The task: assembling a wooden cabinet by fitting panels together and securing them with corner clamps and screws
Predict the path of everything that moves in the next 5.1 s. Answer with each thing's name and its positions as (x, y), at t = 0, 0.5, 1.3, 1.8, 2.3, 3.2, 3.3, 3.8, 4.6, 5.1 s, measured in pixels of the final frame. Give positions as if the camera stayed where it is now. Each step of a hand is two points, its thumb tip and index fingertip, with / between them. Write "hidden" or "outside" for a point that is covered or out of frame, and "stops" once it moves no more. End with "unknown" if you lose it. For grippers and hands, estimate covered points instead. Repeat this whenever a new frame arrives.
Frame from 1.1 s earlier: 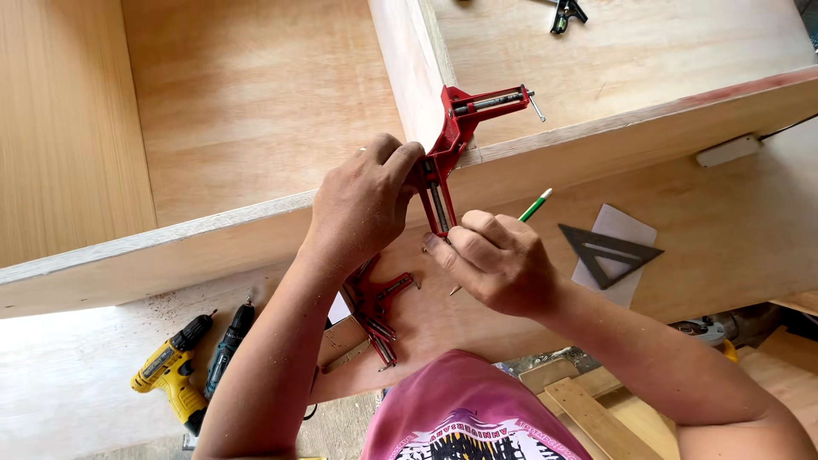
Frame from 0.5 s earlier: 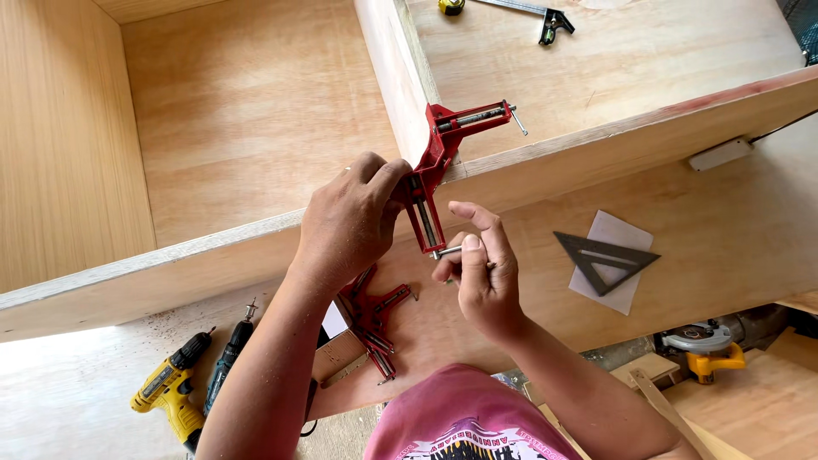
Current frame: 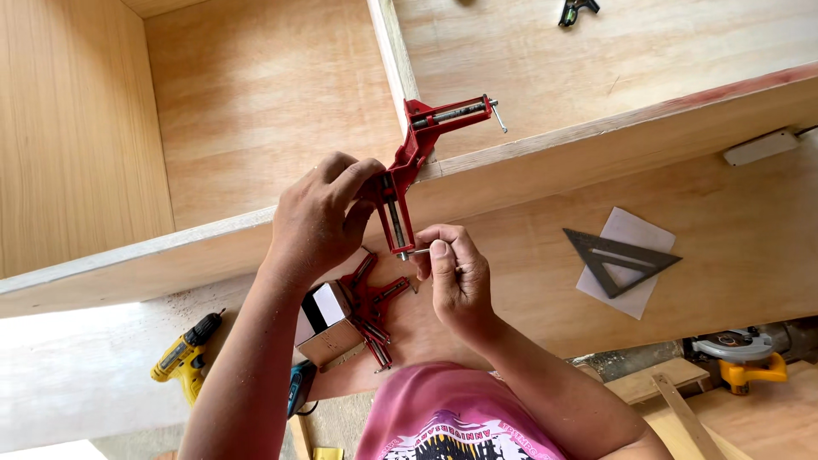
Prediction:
green pencil: hidden (482, 253) (471, 245) (468, 244) (425, 288) (431, 288) (428, 285) (433, 284) (438, 284) (424, 304)
right hand: (439, 244)/(421, 242) (400, 259)/(409, 271) (400, 262)/(361, 248) (378, 279)/(373, 251) (386, 257)/(386, 231) (394, 259)/(414, 239) (391, 260)/(415, 236) (388, 254)/(411, 235) (411, 249)/(425, 223) (422, 244)/(412, 237)

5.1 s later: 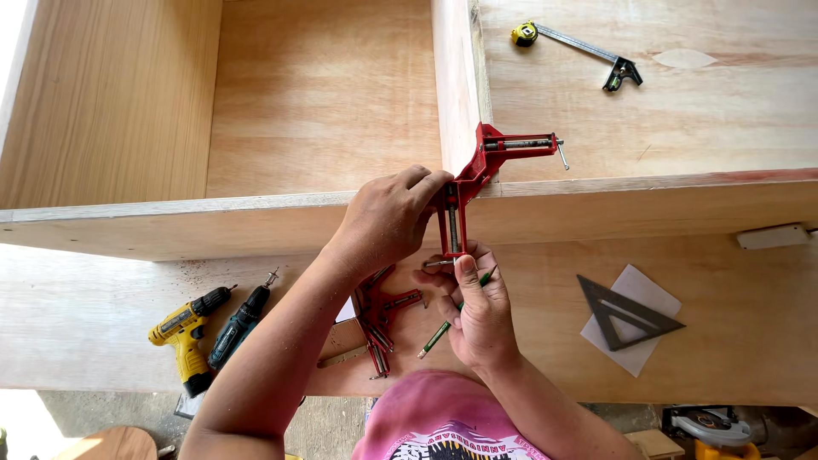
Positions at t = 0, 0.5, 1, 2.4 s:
red corner clamp: (476, 174) (477, 173) (478, 172) (426, 129)
left hand: (435, 206)/(450, 175) (436, 207)/(449, 178) (437, 208)/(450, 178) (389, 231)/(404, 234)
right hand: (466, 256)/(456, 249) (466, 260)/(450, 253) (439, 262)/(445, 246) (326, 173)/(305, 167)

